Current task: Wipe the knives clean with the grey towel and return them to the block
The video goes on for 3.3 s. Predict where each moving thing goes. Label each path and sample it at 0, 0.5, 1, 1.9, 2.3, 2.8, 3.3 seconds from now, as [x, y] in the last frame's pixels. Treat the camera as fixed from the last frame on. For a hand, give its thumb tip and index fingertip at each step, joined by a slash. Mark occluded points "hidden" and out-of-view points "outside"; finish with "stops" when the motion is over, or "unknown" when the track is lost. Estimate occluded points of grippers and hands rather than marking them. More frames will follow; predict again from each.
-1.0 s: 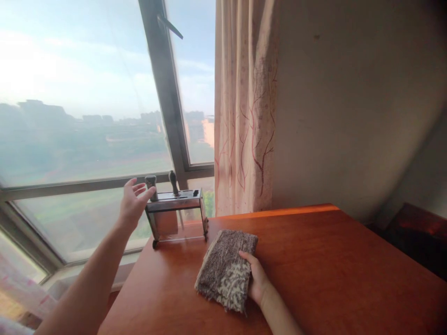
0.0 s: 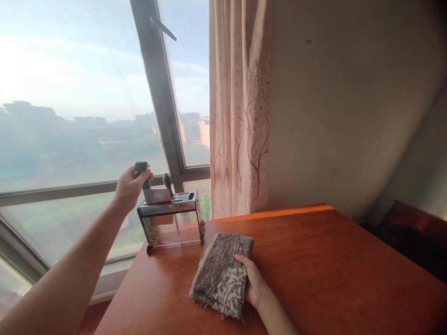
black-handled steel cleaver: [156, 201] [151, 180] [152, 179] [214, 236] [226, 244] [222, 252] [223, 242]
fluffy grey towel: [223, 274] [223, 274] [222, 275] [229, 266] [244, 264] [243, 263] [250, 255]
left hand: [151, 170]/[149, 167] [144, 145]/[142, 140] [137, 144]/[131, 141] [183, 222]/[178, 226] [193, 240]/[192, 236] [196, 254]/[202, 258] [196, 252]/[203, 252]
right hand: [234, 256]/[227, 257] [234, 256]/[227, 257] [234, 256]/[226, 257] [251, 246]/[233, 242] [256, 243]/[243, 238] [255, 246]/[243, 244] [270, 239]/[251, 231]

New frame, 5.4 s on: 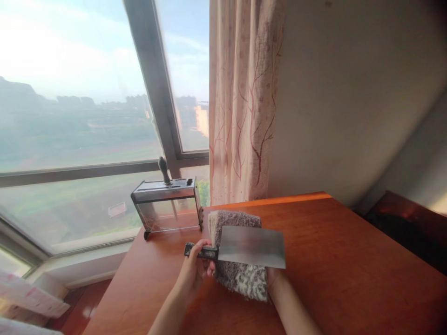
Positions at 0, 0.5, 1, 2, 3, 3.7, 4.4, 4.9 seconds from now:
black-handled steel cleaver: [239, 247] [240, 247] [229, 236] [233, 240] [224, 232] [225, 234] [219, 230] [217, 227]
fluffy grey towel: hidden hidden [245, 253] [237, 258] [257, 242] [270, 233] [246, 230] [261, 230]
left hand: [205, 242]/[210, 246] [206, 243]/[209, 251] [197, 239]/[200, 243] [201, 240]/[206, 244] [193, 240]/[201, 236] [195, 241]/[202, 235] stops

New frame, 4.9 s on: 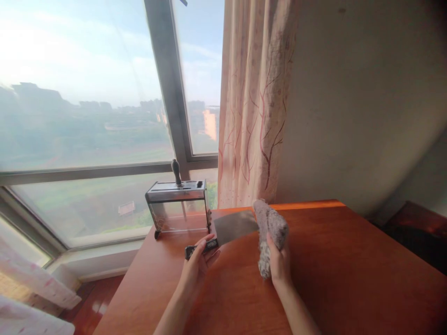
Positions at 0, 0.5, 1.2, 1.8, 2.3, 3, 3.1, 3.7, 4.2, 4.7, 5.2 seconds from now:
black-handled steel cleaver: [226, 230] [227, 234] [234, 231] [235, 237] [236, 232] [230, 231] [229, 230] [227, 228] [231, 230] [238, 233] [235, 239]
fluffy grey towel: [270, 235] [239, 243] [267, 234] [240, 245] [271, 236] [234, 247] [234, 246] [265, 229] [234, 246] [260, 238] [244, 241]
left hand: [207, 241]/[211, 236] [212, 244]/[216, 237] [212, 246]/[218, 239] [217, 249]/[221, 238] [214, 248]/[221, 239] [211, 244]/[216, 234] [209, 243]/[215, 234] [204, 243]/[214, 233] [211, 245]/[216, 233] [223, 253]/[226, 240] [224, 256]/[224, 237]
right hand: [267, 235]/[269, 227] [238, 268]/[230, 238] [258, 241]/[265, 222] [236, 274]/[232, 240] [263, 240]/[269, 220] [233, 272]/[226, 244] [234, 272]/[226, 243] [257, 243]/[263, 224] [234, 273]/[228, 242] [257, 247]/[259, 223] [243, 264]/[235, 237]

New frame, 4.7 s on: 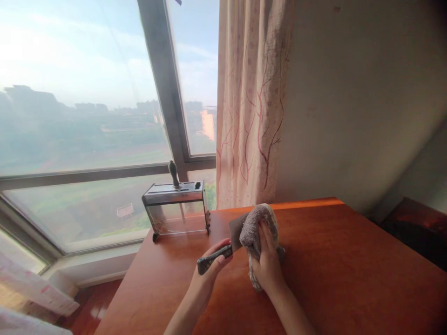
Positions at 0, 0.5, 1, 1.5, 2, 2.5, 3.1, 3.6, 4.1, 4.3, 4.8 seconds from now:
black-handled steel cleaver: [237, 234] [235, 240] [241, 240] [236, 234] [235, 239] [243, 243] [246, 246] [246, 244] [234, 231] [230, 233] [241, 237]
fluffy grey towel: [260, 238] [244, 242] [272, 237] [274, 242] [247, 240] [257, 237] [253, 243] [278, 241] [276, 238] [247, 241] [269, 238]
left hand: [222, 255]/[226, 241] [223, 258]/[223, 238] [221, 259]/[225, 240] [215, 251]/[220, 237] [222, 253]/[221, 235] [230, 261]/[228, 237] [236, 267]/[232, 239] [227, 264]/[228, 238] [214, 250]/[216, 233] [217, 251]/[216, 234] [224, 258]/[226, 241]
right hand: [257, 248]/[258, 224] [243, 266]/[235, 238] [268, 241]/[271, 218] [272, 235]/[278, 220] [244, 262]/[237, 236] [251, 253]/[249, 228] [249, 258]/[244, 230] [272, 237]/[277, 218] [273, 239]/[278, 221] [245, 262]/[235, 235] [261, 244]/[261, 221]

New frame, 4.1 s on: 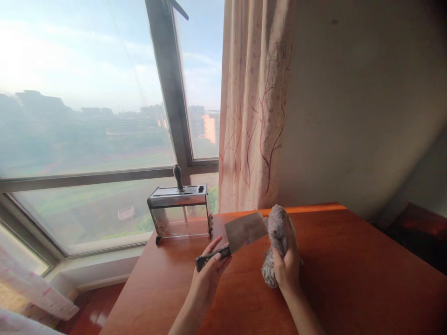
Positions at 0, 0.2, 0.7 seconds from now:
black-handled steel cleaver: [237, 234] [234, 236] [244, 241]
fluffy grey towel: [279, 243] [250, 245] [272, 242]
left hand: [218, 253]/[219, 237] [221, 255]/[219, 238] [227, 262]/[230, 244]
right hand: [276, 243]/[281, 225] [248, 267]/[238, 239] [264, 248]/[264, 225]

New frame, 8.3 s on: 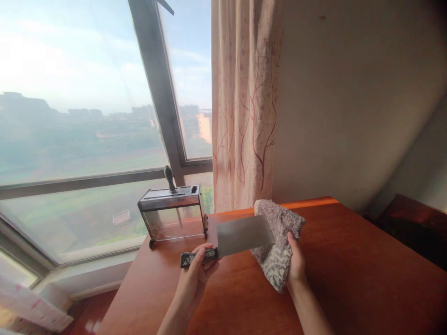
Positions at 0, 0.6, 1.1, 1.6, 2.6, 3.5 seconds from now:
black-handled steel cleaver: [233, 237] [221, 229] [223, 236] [228, 243] [235, 251] [232, 253]
fluffy grey towel: [277, 244] [269, 250] [269, 250] [272, 249] [265, 247] [257, 250]
left hand: [206, 249]/[209, 246] [196, 248]/[199, 244] [196, 252]/[199, 249] [203, 255]/[206, 253] [211, 263]/[213, 260] [208, 257]/[219, 259]
right hand: [287, 231]/[273, 226] [279, 233]/[268, 228] [278, 234]/[268, 229] [280, 233]/[276, 226] [250, 243]/[248, 220] [234, 246]/[237, 229]

